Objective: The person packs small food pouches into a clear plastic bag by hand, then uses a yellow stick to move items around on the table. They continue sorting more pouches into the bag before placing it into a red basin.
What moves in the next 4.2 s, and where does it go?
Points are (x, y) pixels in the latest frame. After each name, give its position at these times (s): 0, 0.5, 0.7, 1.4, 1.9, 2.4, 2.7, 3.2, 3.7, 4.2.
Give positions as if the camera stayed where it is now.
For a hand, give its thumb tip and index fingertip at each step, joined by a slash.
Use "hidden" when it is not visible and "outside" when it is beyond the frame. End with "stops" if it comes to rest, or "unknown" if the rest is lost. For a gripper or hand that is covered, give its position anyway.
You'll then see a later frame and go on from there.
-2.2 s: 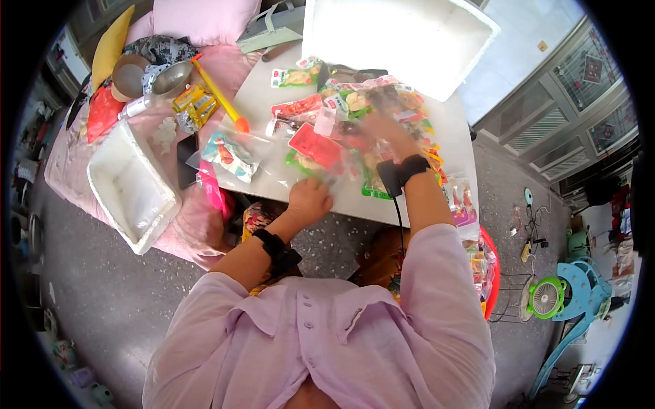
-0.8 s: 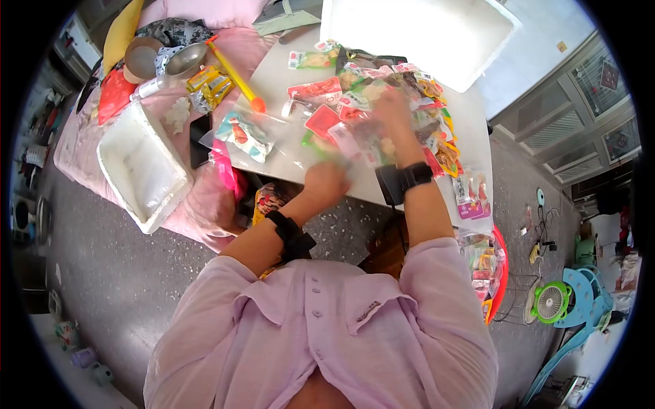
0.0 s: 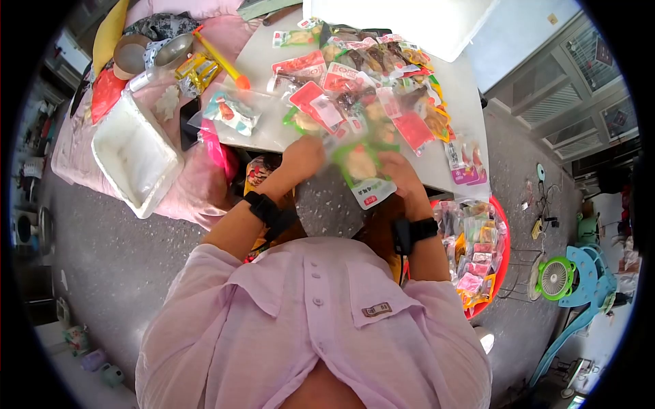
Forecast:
green food pouch: (363, 171) (370, 169) (370, 169) (371, 168) (365, 170) (345, 172) (336, 176) (323, 174) (321, 166) (295, 131)
left hand: (322, 151)/(318, 149) (327, 156)/(322, 155) (329, 155)/(323, 155) (329, 149)/(328, 150) (325, 147)/(326, 148) (331, 154)/(326, 152) (330, 163)/(325, 160) (322, 158)/(321, 157) stops
right hand: (380, 170)/(374, 158) (385, 167)/(377, 158) (386, 169)/(378, 158) (388, 169)/(381, 158) (381, 169)/(375, 156) (358, 168)/(353, 159) (347, 169)/(339, 163) (328, 168)/(329, 160) (342, 176)/(339, 171) (325, 148)/(323, 151)

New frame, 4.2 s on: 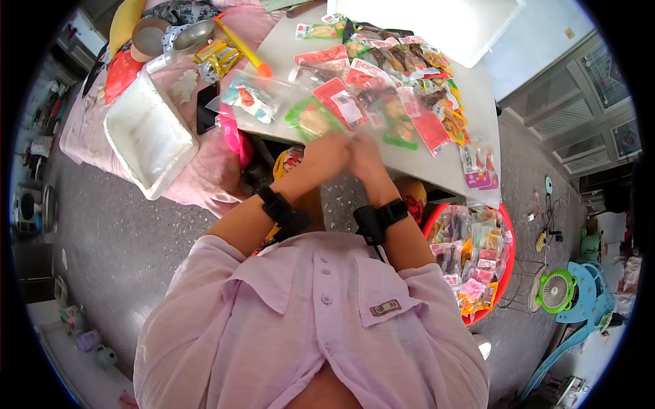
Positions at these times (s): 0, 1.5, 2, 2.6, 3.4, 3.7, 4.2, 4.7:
green food pouch: (320, 31) (321, 31) (326, 30) (303, 22) (369, 175) (370, 196) (382, 158) (354, 148)
left hand: (342, 148)/(341, 144) (301, 40)/(297, 38) (322, 42)/(314, 32) (290, 30)/(288, 34) (357, 176)/(350, 177) (359, 177)/(357, 175) (347, 149)/(343, 142) (349, 161)/(347, 159)
right hand: (346, 140)/(343, 143) (366, 134)/(372, 125) (366, 135)/(370, 127) (368, 137)/(370, 129) (396, 164)/(391, 154) (395, 182)/(389, 175) (405, 158)/(400, 156) (369, 148)/(369, 145)

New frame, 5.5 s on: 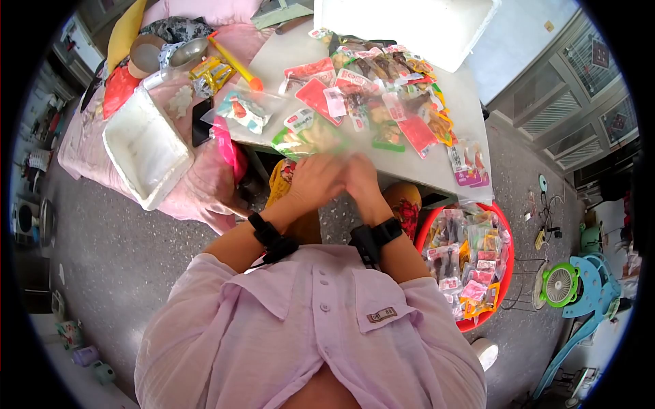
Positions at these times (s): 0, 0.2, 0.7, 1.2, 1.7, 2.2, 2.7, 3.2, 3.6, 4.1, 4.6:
clear plastic zip bag: (311, 137) (314, 141) (321, 163) (447, 199) (471, 247) (484, 248) stops
green food pouch: (319, 136) (321, 138) (326, 160) (455, 194) (470, 249) (484, 254) stops
clear plastic zip bag: hidden hidden hidden hidden hidden hidden hidden hidden (156, 168) (287, 153) (301, 160)
left hand: (336, 181)/(341, 167) (322, 184)/(328, 170) (326, 206)/(334, 198) (313, 216)/(319, 206) (312, 215)/(316, 206) (305, 209)/(307, 200) (170, 151)/(162, 142) (159, 169)/(158, 170) (159, 151)/(160, 156) (302, 154)/(300, 158) (311, 157)/(309, 162)
right hand: (342, 161)/(346, 160) (355, 162)/(356, 160) (346, 168)/(340, 160) (464, 214)/(459, 205) (477, 273)/(475, 267) (460, 253)/(457, 252) (413, 196)/(415, 190) (403, 200)/(406, 193) (398, 195)/(399, 189) (313, 158)/(310, 157) (327, 157)/(321, 162)

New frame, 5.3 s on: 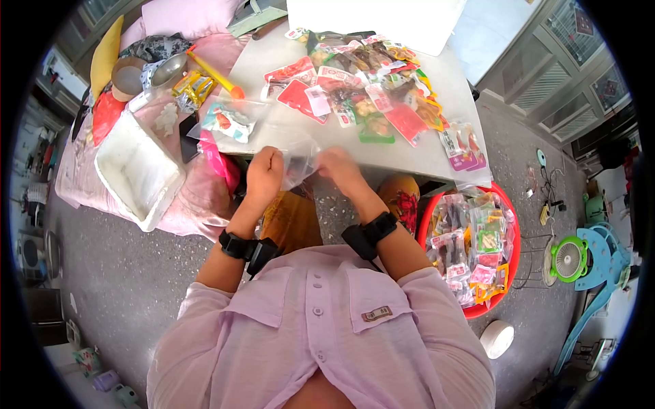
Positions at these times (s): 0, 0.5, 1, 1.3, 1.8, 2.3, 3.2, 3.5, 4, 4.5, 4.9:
clear plastic zip bag: (287, 151) (294, 130) (292, 127) (292, 134) (297, 135) (293, 136) (288, 125) (287, 126) (297, 135) stops
red food pouch: (405, 122) (405, 122) (402, 122) (403, 128) (374, 164) (354, 152) (302, 125) (286, 122) (300, 127) stops
red food pouch: (299, 98) (299, 98) (299, 98) (299, 98) (299, 98) (299, 98) (299, 98) (299, 98) (298, 95) (304, 76) (344, 114)
left hand: (278, 154)/(278, 156) (311, 161)/(312, 149) (316, 156)/(316, 144) (318, 157)/(318, 150) (328, 153)/(323, 152) (327, 158)/(325, 156) (324, 146)/(327, 136) (319, 139)/(318, 128) (286, 91)/(284, 86) (279, 73)/(278, 66) (301, 118)/(299, 115)
right hand: (319, 152)/(318, 159) (338, 142)/(340, 143) (407, 126)/(419, 117) (408, 138)/(415, 135) (392, 167)/(392, 158) (370, 150)/(370, 147) (334, 131)/(336, 128) (335, 127)/(338, 118) (345, 135)/(347, 127) (347, 128)/(346, 123) (367, 130)/(367, 129)

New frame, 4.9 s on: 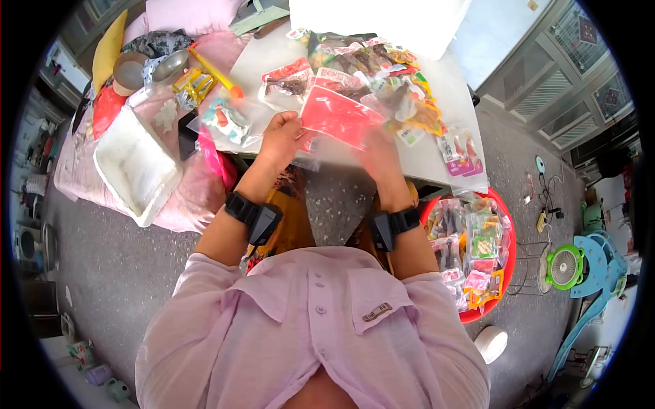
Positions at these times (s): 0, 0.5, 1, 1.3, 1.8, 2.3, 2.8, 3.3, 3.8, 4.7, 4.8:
clear plastic zip bag: (299, 146) (289, 133) (290, 134) (288, 134) (290, 123) (306, 132) (306, 132) (306, 132) (293, 128) stops
red food pouch: (305, 142) (291, 131) (281, 128) (295, 125) hidden hidden hidden hidden hidden (302, 116) (302, 116)
red food pouch: (341, 117) (359, 149) (306, 141) (289, 141) (286, 119) (307, 127) (307, 127) (307, 127) (294, 123) (280, 130) (279, 129)
red food pouch: (337, 80) (337, 80) (337, 80) (337, 80) (337, 80) (340, 79) (326, 55) (327, 112) (362, 158) (370, 152) (372, 150)
left hand: (298, 119)/(296, 116) (315, 151)/(312, 149) (325, 152)/(323, 146) (323, 154)/(324, 144) (321, 121)/(319, 120) (320, 75)/(318, 68) (313, 47)/(313, 47) (296, 97)/(301, 93) (307, 156)/(308, 142) (315, 163)/(308, 139) (318, 158)/(308, 133)
right hand: (364, 133)/(364, 132) (378, 159)/(378, 160) (330, 143)/(327, 146) (321, 145)/(316, 150) (346, 137)/(342, 134) (349, 140)/(348, 135) (349, 141)/(348, 138) (365, 127)/(361, 122) (388, 168)/(386, 162) (392, 166)/(391, 160) (393, 165)/(392, 159)

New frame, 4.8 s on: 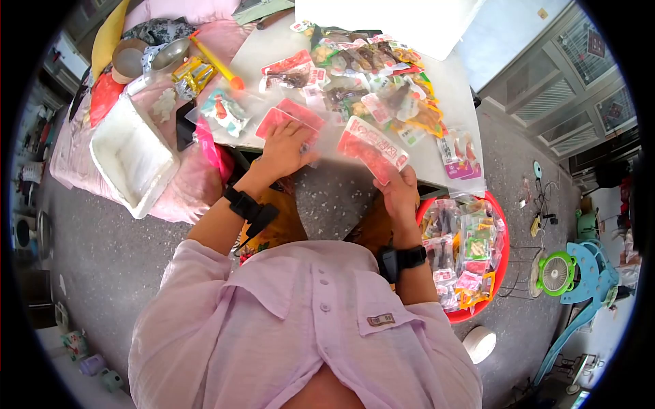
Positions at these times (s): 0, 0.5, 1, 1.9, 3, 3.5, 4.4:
clear plastic zip bag: (289, 125) (289, 130) (289, 130) (288, 128) (289, 125) (289, 128) (310, 148)
red food pouch: (372, 149) (340, 163) (341, 214) (349, 145) (298, 119) (298, 122) (311, 159)
left hand: (317, 155)/(309, 129) (329, 152)/(340, 149) (347, 206)/(347, 202) (316, 148)/(315, 136) (313, 160)/(310, 156) (300, 171)/(303, 161) (282, 112)/(285, 111)
right hand: (392, 166)/(392, 160) (372, 184)/(371, 171) (356, 197)/(352, 189) (364, 147)/(359, 138) (317, 138)/(315, 139) (343, 133)/(339, 119) (364, 128)/(364, 120)

